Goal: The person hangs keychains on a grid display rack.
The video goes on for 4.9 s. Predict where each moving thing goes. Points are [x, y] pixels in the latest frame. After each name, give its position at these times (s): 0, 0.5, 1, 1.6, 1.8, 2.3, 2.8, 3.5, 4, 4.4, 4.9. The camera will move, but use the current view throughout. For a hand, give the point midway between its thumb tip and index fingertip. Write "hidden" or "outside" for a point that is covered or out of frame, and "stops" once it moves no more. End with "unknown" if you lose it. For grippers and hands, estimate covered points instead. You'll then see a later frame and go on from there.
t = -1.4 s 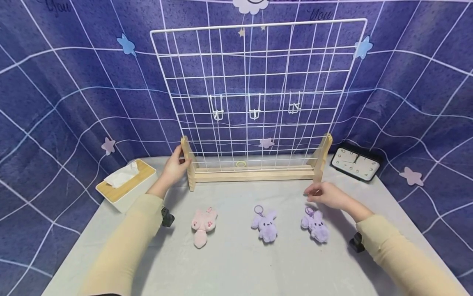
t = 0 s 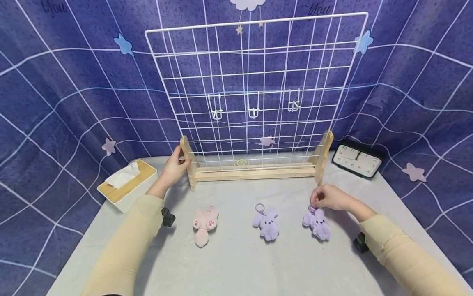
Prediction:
purple plush bunny keychain: [318, 224] [318, 224] [318, 224] [315, 215] [311, 208] [309, 188] [306, 166] [297, 144] [295, 135] [296, 133] [293, 132]
right hand: [308, 205] [309, 204] [311, 200] [311, 191] [310, 186] [306, 165] [305, 141] [301, 119] [298, 110] [298, 106] [296, 105]

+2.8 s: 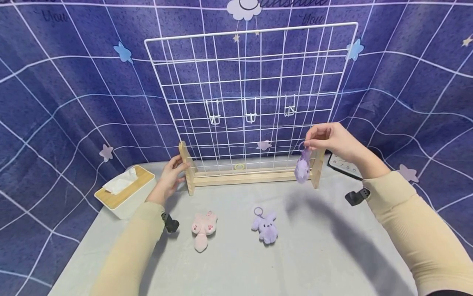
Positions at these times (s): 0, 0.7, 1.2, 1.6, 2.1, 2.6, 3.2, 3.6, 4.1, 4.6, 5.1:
purple plush bunny keychain: [302, 169] [293, 147] [291, 139] [292, 136] [289, 135] stops
right hand: [301, 144] [296, 123] [294, 114] [294, 110] [292, 110] [291, 108] [292, 108] [294, 114] [296, 128] [292, 146] [282, 169]

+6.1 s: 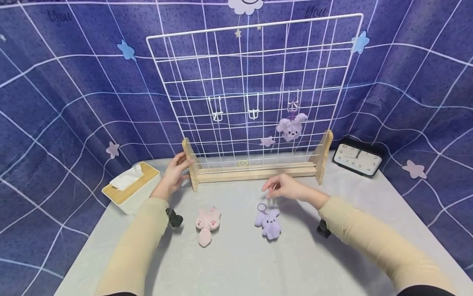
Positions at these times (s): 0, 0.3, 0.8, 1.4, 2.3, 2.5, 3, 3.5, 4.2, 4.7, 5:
purple plush bunny keychain: [270, 224] [270, 224] [269, 224] [270, 224] [270, 224] [270, 224] [269, 224] [269, 219] [265, 202] [265, 195] [263, 188]
right hand: [261, 195] [257, 203] [257, 206] [258, 208] [258, 207] [258, 206] [259, 199] [259, 195] [261, 182] [262, 175] [261, 169]

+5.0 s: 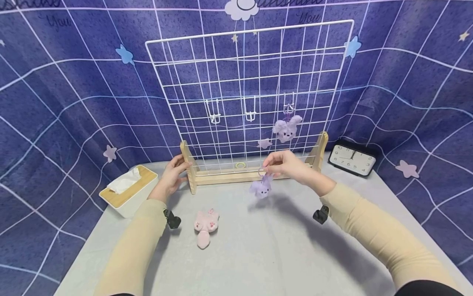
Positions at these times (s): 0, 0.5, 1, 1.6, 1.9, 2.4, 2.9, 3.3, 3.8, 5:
purple plush bunny keychain: [261, 188] [259, 184] [257, 178] [255, 169] [253, 166] [251, 157] [252, 149] [252, 146] [254, 143] [252, 139]
right hand: [259, 170] [257, 164] [255, 158] [252, 148] [250, 142] [248, 132] [248, 124] [249, 120] stops

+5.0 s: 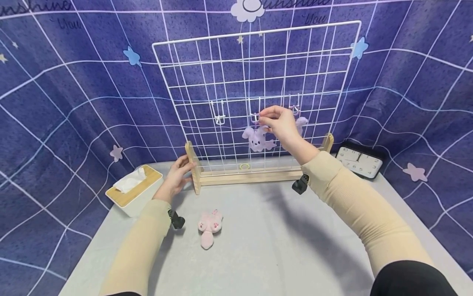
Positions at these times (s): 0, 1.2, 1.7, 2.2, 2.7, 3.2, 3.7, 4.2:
right hand: [255, 117] [251, 139] [240, 166] [226, 192] [216, 205] [212, 208] stops

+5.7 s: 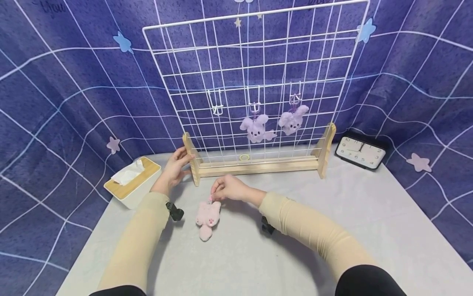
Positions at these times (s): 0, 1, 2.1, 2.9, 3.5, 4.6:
pink plush keychain: [208, 217] [211, 210] [216, 171] [216, 152] [212, 139] [213, 135]
right hand: [207, 197] [209, 186] [211, 154] [210, 131] [207, 116] [209, 112]

